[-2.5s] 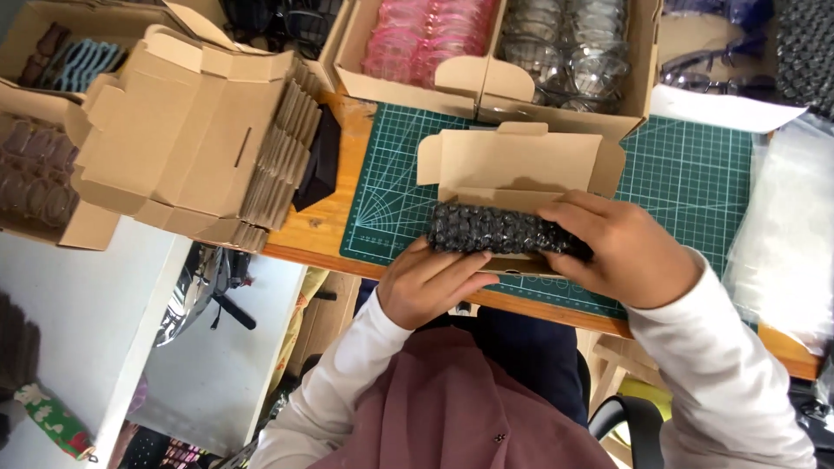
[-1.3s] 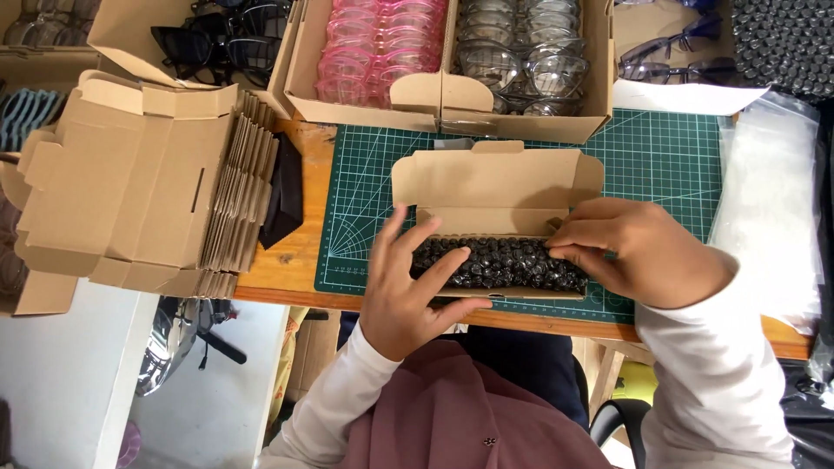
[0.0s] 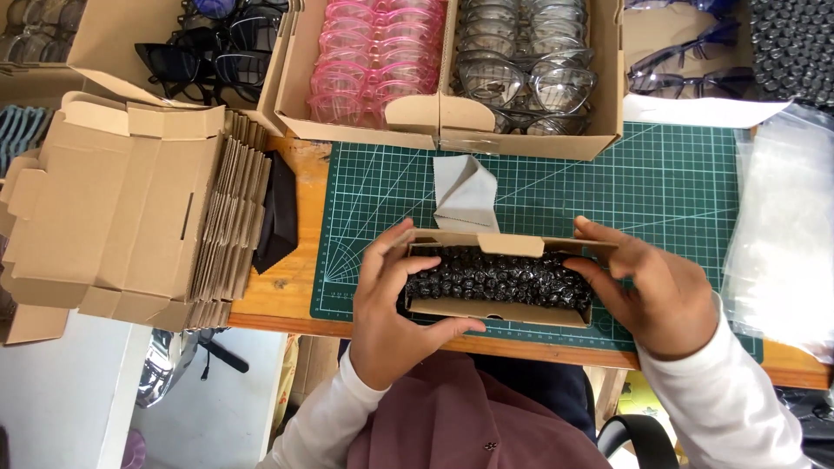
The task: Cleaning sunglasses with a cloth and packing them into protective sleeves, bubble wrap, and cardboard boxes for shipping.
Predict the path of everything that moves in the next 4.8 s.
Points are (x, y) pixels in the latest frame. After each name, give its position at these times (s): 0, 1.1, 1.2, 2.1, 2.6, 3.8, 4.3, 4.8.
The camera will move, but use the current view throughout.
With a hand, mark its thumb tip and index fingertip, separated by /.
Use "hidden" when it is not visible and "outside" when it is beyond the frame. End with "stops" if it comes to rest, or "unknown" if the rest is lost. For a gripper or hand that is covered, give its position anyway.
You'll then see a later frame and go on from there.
black bubble-wrapped bundle: (499, 279) (489, 277) (486, 277) (488, 271) (482, 278) hidden hidden hidden
small brown cardboard box: (500, 276) (492, 275) (489, 274) (489, 271) (485, 266) (490, 275) (486, 273) (708, 364)
left hand: (482, 325)/(443, 261) (469, 316)/(426, 249) (470, 315)/(424, 249) (453, 311)/(420, 280) (454, 308)/(375, 241) (465, 308)/(435, 280) (478, 311)/(450, 287) (620, 391)/(643, 359)
right hand: (570, 266)/(619, 269) (602, 288)/(606, 237) (595, 290)/(591, 248) (606, 279)/(605, 235) (591, 305)/(579, 263) (477, 326)/(484, 300) (503, 298)/(501, 301) (701, 399)/(720, 411)

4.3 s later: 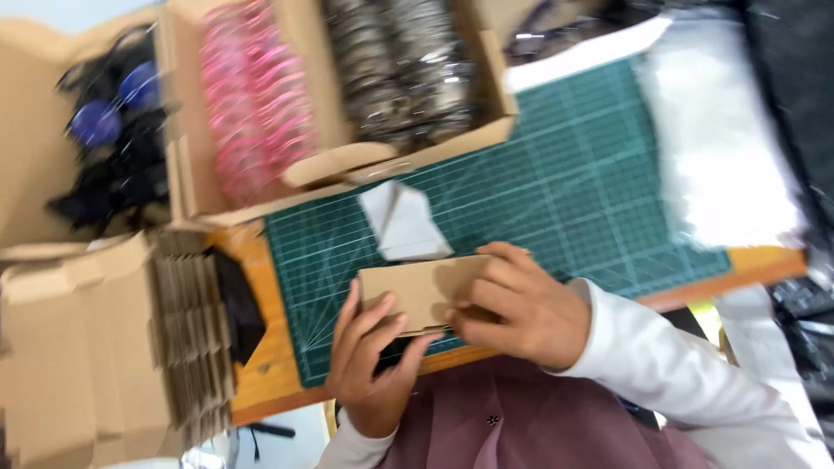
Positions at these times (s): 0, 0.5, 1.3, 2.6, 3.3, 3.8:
small brown cardboard box: (433, 294) (660, 307) (810, 350) (713, 361) (649, 344) (613, 334)
black plastic mailer bag: (788, 91) (788, 91) outside (420, 240) (481, 285) (462, 279)
left hand: (442, 331)/(405, 321) (590, 362)/(597, 327) outside (618, 320)/(631, 297) (660, 394)/(701, 376) (559, 345)/(525, 270)
right hand: (454, 315)/(454, 318) (665, 342)/(684, 349) (806, 389)/outside (724, 435)/(782, 425) (611, 351)/(639, 345) (651, 327)/(618, 323)

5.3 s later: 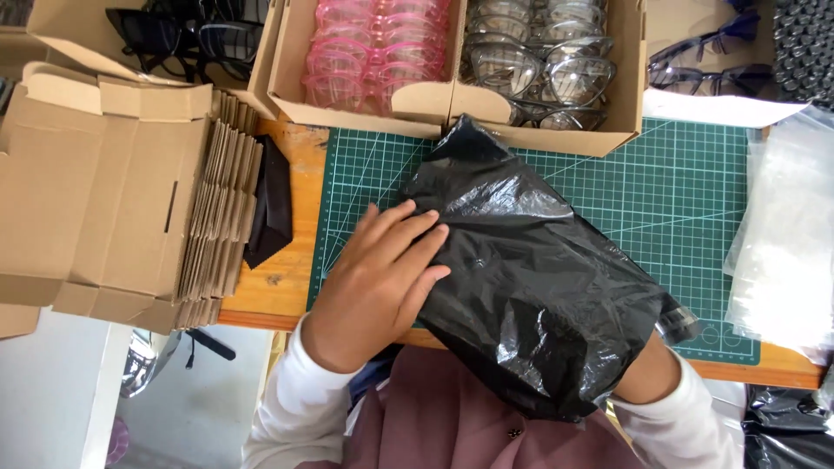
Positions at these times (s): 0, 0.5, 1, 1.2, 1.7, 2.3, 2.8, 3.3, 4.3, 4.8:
black plastic mailer bag: (528, 274) (540, 283) (550, 278) (573, 268) (558, 275) (560, 294) (552, 265) (535, 271) (546, 268) (548, 292)
left hand: (447, 270)/(446, 233) (481, 312)/(497, 262) (493, 316)/(481, 237) (516, 317)/(515, 261) (456, 371)/(501, 310) (477, 395)/(489, 307) (470, 295)/(435, 223) (502, 337)/(444, 224) (515, 322)/(492, 222) (522, 340)/(508, 247)
right hand: (577, 300)/(567, 270) (586, 328)/(578, 266) (699, 354)/(755, 247) (558, 409)/(555, 358) (546, 359)/(536, 318) (574, 353)/(549, 320) (585, 290)/(580, 248) (576, 260)/(580, 245) (608, 321)/(613, 256) (645, 285)/(641, 245)

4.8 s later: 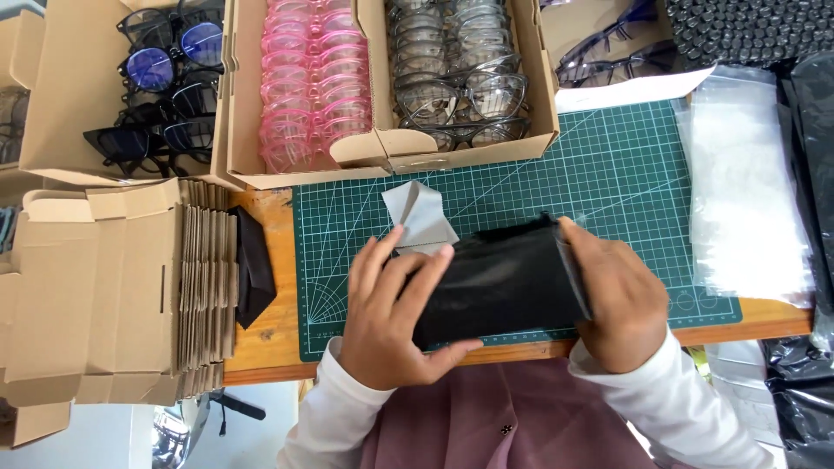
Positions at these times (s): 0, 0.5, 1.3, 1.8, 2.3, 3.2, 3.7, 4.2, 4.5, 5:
black plastic mailer bag: (495, 287) (543, 295) (731, 375) outside outside hidden hidden hidden hidden hidden
purple-tinted sunglasses: (619, 68) (619, 68) (619, 68) (619, 68) (619, 68) (619, 68) (619, 68) (592, 67) (616, 41) (612, 67)
left hand: (484, 337)/(447, 254) (506, 346)/(490, 283) (621, 438)/(610, 330) (612, 345)/(608, 273) (617, 333)/(611, 266) (520, 331)/(524, 298) (471, 303)/(471, 275) (480, 301)/(479, 276) stops
right hand: (583, 261)/(570, 225) (603, 294)/(650, 233) (689, 421)/(723, 382) outside outside (659, 253)/(663, 239) (631, 35)/(635, 48) (641, 42)/(617, 58) (647, 33)/(639, 19) (624, 64)/(614, 58)

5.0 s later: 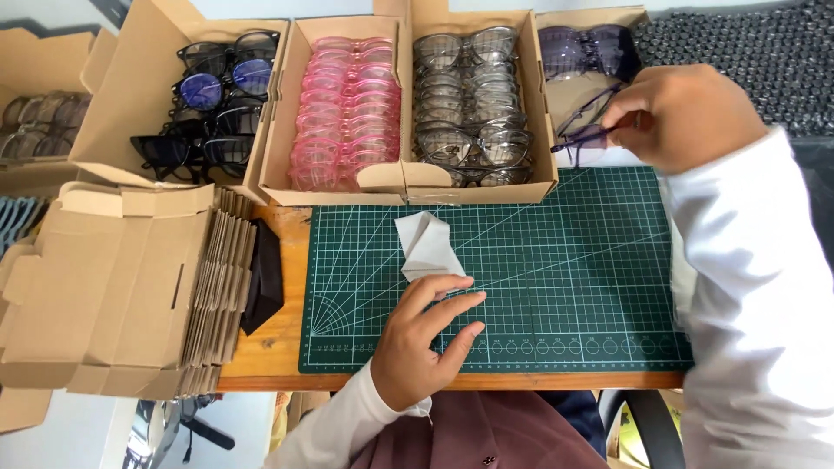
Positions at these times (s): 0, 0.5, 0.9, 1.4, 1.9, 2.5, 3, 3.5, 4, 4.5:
purple-tinted sunglasses: (602, 133) (528, 245) (430, 144) (477, 225) (475, 219) (463, 215) (454, 197) (448, 163) (459, 189) (478, 156)
light grey cleaning cloth: (429, 246) (429, 246) (423, 255) (445, 263) stops
left hand: (478, 322)/(483, 296) (474, 255)/(474, 226) (413, 191)/(398, 160) (448, 232)/(451, 217) (433, 212)/(441, 223) (432, 220)/(443, 219) (371, 191)/(367, 181) (384, 185)/(392, 178) (399, 187)/(411, 181) (439, 218)/(417, 198)
right hand: (612, 133)/(603, 127) (491, 255)/(501, 235) (423, 283)/(413, 261) (486, 225)/(500, 243) (514, 215)/(505, 207) (496, 231)/(482, 221) (533, 214)/(525, 211) (585, 175)/(610, 178) (542, 214)/(554, 204) (552, 225)/(562, 197)

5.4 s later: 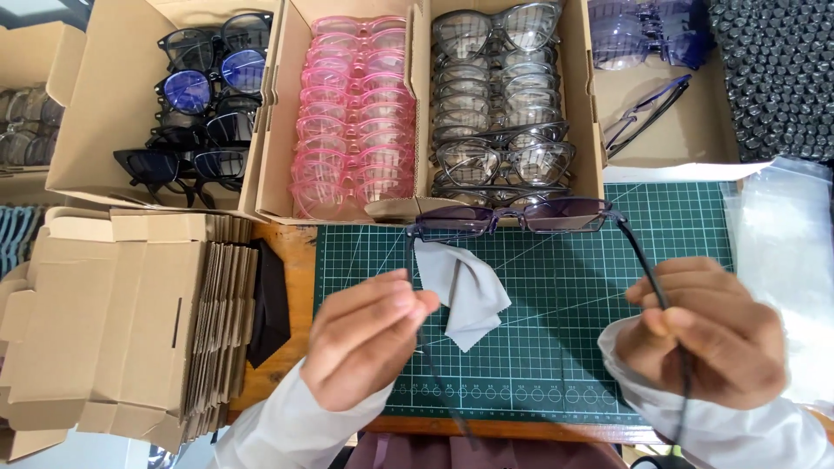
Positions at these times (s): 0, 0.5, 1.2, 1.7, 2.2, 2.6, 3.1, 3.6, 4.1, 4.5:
purple-tinted sunglasses: (511, 218) (512, 221) (466, 222) (475, 227) (530, 225) (526, 227) (520, 228) (494, 236) (516, 337) (518, 307)
left hand: (439, 308)/(414, 306) (439, 324)/(411, 313) (458, 343)/(453, 368) (461, 348)/(454, 368) (428, 309)/(417, 286) (440, 300)/(415, 291) (444, 308)/(418, 294) (415, 285)/(415, 282) (419, 257)/(431, 237) (406, 259)/(418, 202)
right hand: (645, 308)/(661, 306) (648, 317)/(668, 312) (631, 249)/(648, 241) (644, 268)/(662, 261) (653, 329)/(678, 323) (669, 312)/(688, 313) (670, 303)/(694, 302) (640, 284)/(648, 263) (605, 232)/(610, 216) (629, 246)/(616, 205)

